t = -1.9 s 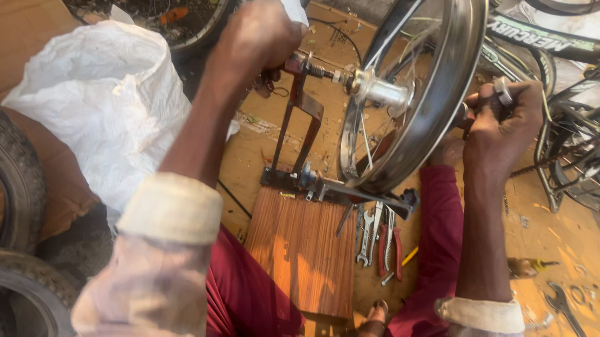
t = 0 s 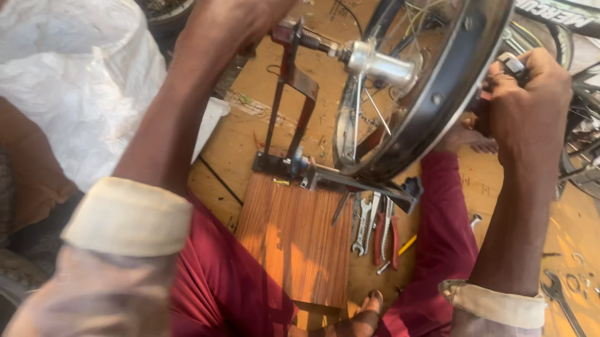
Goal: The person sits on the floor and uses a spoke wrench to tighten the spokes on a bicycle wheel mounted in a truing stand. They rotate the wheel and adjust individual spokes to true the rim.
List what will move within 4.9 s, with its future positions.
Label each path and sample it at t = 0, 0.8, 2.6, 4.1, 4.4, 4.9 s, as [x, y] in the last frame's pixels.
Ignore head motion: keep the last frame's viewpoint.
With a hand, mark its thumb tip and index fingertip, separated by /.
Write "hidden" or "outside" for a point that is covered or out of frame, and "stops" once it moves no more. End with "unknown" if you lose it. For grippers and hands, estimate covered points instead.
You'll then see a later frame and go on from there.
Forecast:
truing stand star knob: [511, 71] [536, 71] [515, 74] [530, 74] [557, 85] [563, 108]
left hand: outside/[272, 38] outside/[293, 9] outside/[285, 17] outside/[292, 7] outside/[280, 6] outside/[281, 7]
right hand: [506, 72]/[506, 84] [521, 75]/[518, 73] [502, 78]/[500, 92] [525, 67]/[521, 84] [539, 79]/[532, 74] [539, 95]/[535, 80]

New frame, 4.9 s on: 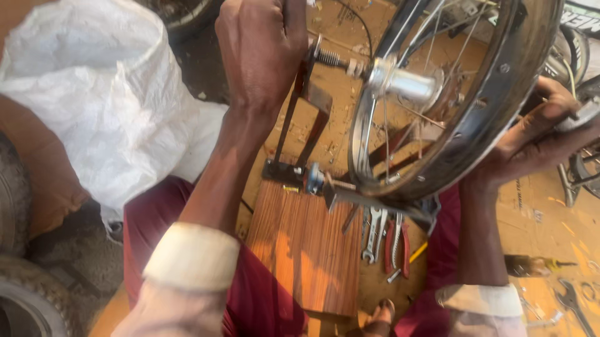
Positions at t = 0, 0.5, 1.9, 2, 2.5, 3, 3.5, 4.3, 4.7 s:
truing stand star knob: [579, 116] [542, 76] [524, 77] [528, 77] [550, 81] [549, 100] [520, 82] [561, 95] [554, 75]
left hand: outside/[291, 14] [300, 7]/[295, 34] [304, 8]/[290, 38] [299, 15]/[292, 38] outside/[284, 16] outside/[284, 10] outside/[290, 26] [286, 1]/[290, 23] outside/[289, 12]
right hand: [555, 103]/[549, 87] [520, 80]/[519, 89] [504, 76]/[500, 87] [508, 82]/[502, 85] [540, 75]/[534, 85] [539, 85]/[528, 91] [510, 74]/[513, 89] [528, 99]/[582, 88] [538, 72]/[534, 79]

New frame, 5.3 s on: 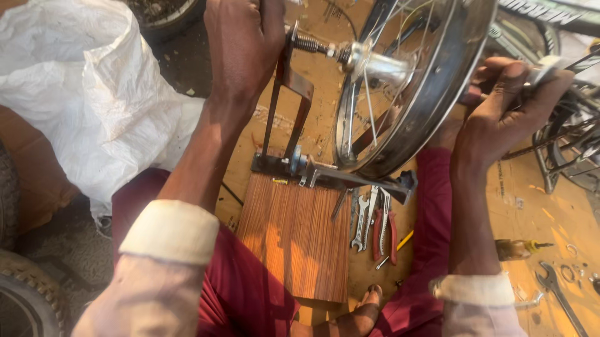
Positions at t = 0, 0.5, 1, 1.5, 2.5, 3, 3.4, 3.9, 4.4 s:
bicycle wheel with metal rim: [412, 73] [412, 73] [412, 73] [412, 73] [412, 73] [412, 73] [411, 90] [405, 136] [422, 112]
round silver spoke wrench: hidden hidden hidden hidden hidden hidden [402, 203] [378, 212] [366, 220]
truing stand star knob: [541, 73] [540, 68] [494, 65] [530, 64] [510, 65] [533, 71] [500, 102] stops
left hand: outside/[272, 8] outside/[269, 7] outside/[274, 16] outside/[272, 1] outside/[259, 21] outside/[264, 2] unknown
right hand: [516, 74]/[535, 56] [518, 68]/[516, 71] [479, 61]/[489, 73] [512, 45]/[508, 62] [493, 55]/[493, 64] [499, 66]/[509, 68] [395, 199]/[388, 201] [369, 215]/[369, 210] [357, 221]/[356, 217]

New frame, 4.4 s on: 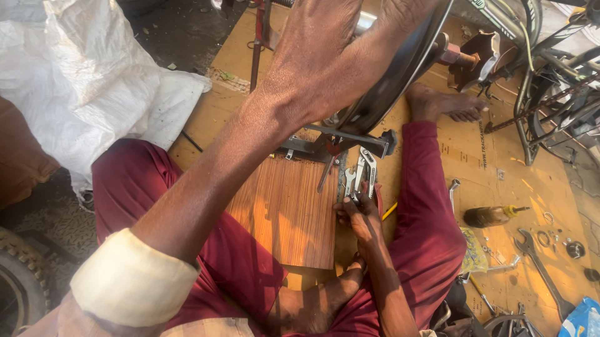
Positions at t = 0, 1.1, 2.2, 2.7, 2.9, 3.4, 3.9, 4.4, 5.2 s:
bicycle wheel with metal rim: [394, 51] [388, 36] [395, 39] [401, 33] [394, 29] [374, 24] [394, 12] [405, 14] [397, 21]
round silver spoke wrench: [355, 198] [355, 200] [351, 198] [366, 189] [398, 171] [428, 120] [420, 73] [407, 44] outside
left hand: [419, 19]/outside outside outside outside/[377, 3] [363, 103]/[342, 93] [339, 118]/[328, 114] [377, 59]/[375, 46] [396, 34]/outside [396, 41]/outside
right hand: [346, 199]/[346, 195] [345, 202]/[347, 198] [342, 199]/[346, 194] [363, 190]/[363, 187] [387, 177]/[385, 173] [410, 132]/[454, 104] [401, 95]/[440, 53] [390, 55]/[417, 1] [401, 31]/[409, 20]

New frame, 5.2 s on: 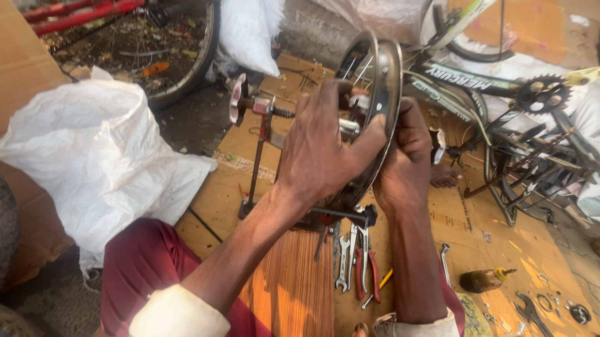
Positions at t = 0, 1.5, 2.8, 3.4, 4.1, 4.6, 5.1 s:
bicycle wheel with metal rim: [367, 122] [373, 133] [372, 125] stops
left hand: [371, 130]/[347, 97] [367, 68]/[359, 119] [369, 78]/[345, 115] [359, 70]/[335, 115] [362, 69]/[339, 113] stops
right hand: [375, 121]/[380, 114] [374, 110]/[384, 95] [389, 111]/[383, 102] [391, 114]/[383, 104] [378, 122]/[383, 111] [386, 106]/[380, 93] [385, 105]/[390, 101]

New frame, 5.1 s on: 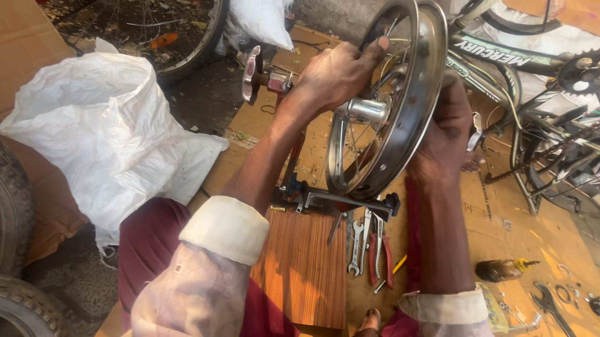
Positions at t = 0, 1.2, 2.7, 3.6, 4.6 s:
left hand: [381, 44]/[355, 88] [377, 39]/[356, 89] [367, 46]/[360, 82] [377, 41]/[357, 81] [372, 38]/[356, 77]
right hand: [409, 83]/[415, 79] [381, 116]/[384, 89] [376, 81]/[379, 69] [421, 85]/[388, 99] [389, 84]/[392, 72]

